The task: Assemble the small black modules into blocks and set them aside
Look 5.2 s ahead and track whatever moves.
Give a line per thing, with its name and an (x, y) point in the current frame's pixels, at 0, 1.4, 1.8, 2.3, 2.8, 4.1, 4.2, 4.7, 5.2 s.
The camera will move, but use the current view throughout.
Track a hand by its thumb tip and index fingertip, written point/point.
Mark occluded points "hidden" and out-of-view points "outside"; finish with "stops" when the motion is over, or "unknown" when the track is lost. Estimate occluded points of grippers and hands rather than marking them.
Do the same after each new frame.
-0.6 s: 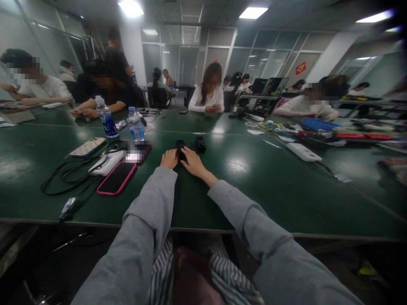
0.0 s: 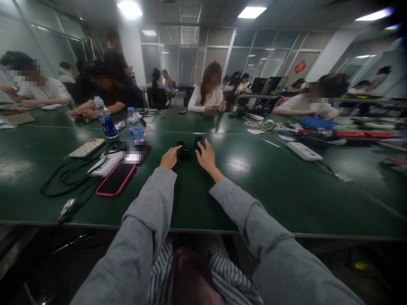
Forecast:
black module casing: (182, 150) (182, 150) (182, 150) (181, 149) (184, 148) (188, 151) stops
small black module: (199, 144) (192, 150) (197, 150) (204, 149) (210, 148) (214, 150) stops
left hand: (175, 153)/(181, 146) (181, 150)/(181, 147) (188, 155)/(181, 147) (185, 156)/(181, 147) (186, 150)/(182, 146) (192, 159)/(187, 145) stops
right hand: (198, 151)/(200, 143) (193, 159)/(193, 155) (201, 156)/(201, 152) (205, 155)/(208, 147) (212, 150)/(215, 145) (194, 156)/(198, 148) (193, 156)/(198, 148) (195, 156)/(200, 145) (195, 155)/(196, 147)

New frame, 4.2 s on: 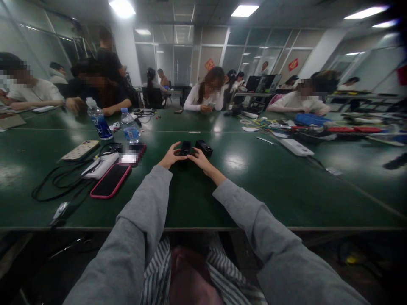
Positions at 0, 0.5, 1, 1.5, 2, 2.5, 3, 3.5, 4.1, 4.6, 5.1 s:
black module casing: (183, 149) (186, 149) (185, 150) (186, 151) (186, 150) (182, 154) (180, 154) (195, 142) (190, 153) (188, 153) (184, 146)
left hand: (186, 158)/(181, 143) (187, 157)/(183, 142) (187, 155)/(183, 147) (187, 156)/(184, 148) (188, 154)/(184, 148) (172, 142)/(190, 149) (171, 145)/(185, 146) (167, 146)/(180, 146) (165, 146)/(177, 145) (167, 145)/(180, 144) (171, 143)/(183, 146)
right hand: (188, 155)/(192, 147) (190, 155)/(194, 144) (190, 154)/(190, 147) (190, 154)/(191, 147) (190, 153)/(191, 147) (185, 153)/(183, 152) (178, 159)/(184, 147) (193, 149)/(201, 136) (188, 157)/(194, 147) (191, 153)/(192, 153) (188, 155)/(184, 150)

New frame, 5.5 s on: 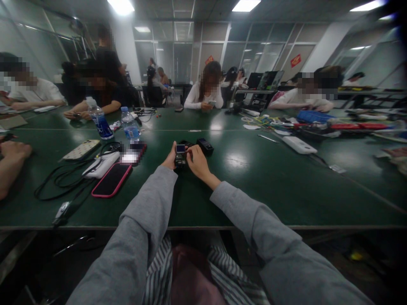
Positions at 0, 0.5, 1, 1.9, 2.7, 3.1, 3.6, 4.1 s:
small black module: (205, 146) (205, 146) (205, 146) (205, 146) (205, 146) (206, 147) (199, 149) (203, 157)
circuit module with small screen: (181, 154) (180, 155) (172, 152) (172, 152) (178, 147) stops
left hand: (175, 142)/(187, 146) (175, 142)/(187, 146) (163, 146)/(175, 143) (160, 147)/(174, 143) (167, 142)/(173, 143) (168, 143)/(171, 143) (187, 149)/(189, 147) (196, 153)/(196, 153)
right hand: (189, 154)/(186, 151) (186, 155)/(184, 152) (187, 155)/(185, 147) (184, 148)/(183, 143) (182, 152)/(182, 144) (191, 145)/(195, 135) (203, 157)/(206, 145) (204, 166)/(206, 152)

